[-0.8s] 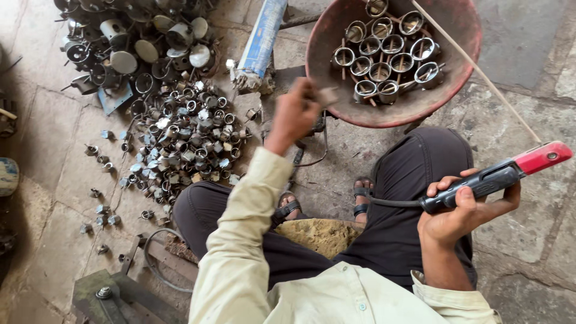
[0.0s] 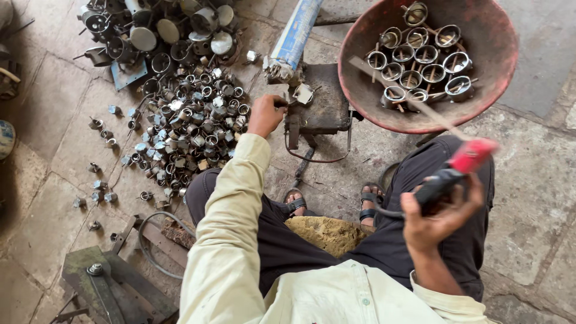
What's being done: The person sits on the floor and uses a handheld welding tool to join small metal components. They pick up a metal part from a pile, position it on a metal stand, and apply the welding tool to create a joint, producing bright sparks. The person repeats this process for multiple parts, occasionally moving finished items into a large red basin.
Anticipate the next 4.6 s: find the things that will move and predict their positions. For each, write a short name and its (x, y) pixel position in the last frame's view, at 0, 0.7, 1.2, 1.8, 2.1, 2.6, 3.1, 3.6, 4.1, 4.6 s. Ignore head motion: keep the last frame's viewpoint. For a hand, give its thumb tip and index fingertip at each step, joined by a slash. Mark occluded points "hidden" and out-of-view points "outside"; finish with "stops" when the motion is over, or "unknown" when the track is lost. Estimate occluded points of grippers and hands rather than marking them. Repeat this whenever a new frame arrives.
red and black welding electrode holder with rod: (453, 174) (400, 171) (399, 171) (403, 170) (399, 169) (402, 167) (400, 167) (414, 160) stops
left hand: (286, 108)/(287, 103) (281, 103)/(287, 97) (280, 100)/(287, 95) (282, 99)/(288, 92) (283, 101)/(288, 96) (282, 103)/(289, 95) (283, 99)/(288, 97) (283, 101)/(292, 95) (281, 99)/(287, 91) (281, 101)/(286, 93)
right hand: (411, 193)/(470, 178) (369, 195)/(416, 169) (368, 194)/(413, 166) (371, 192)/(419, 167) (369, 193)/(413, 165) (369, 191)/(413, 163) (368, 191)/(414, 163) (387, 182)/(429, 155) (386, 184)/(431, 160) (383, 184)/(428, 158)

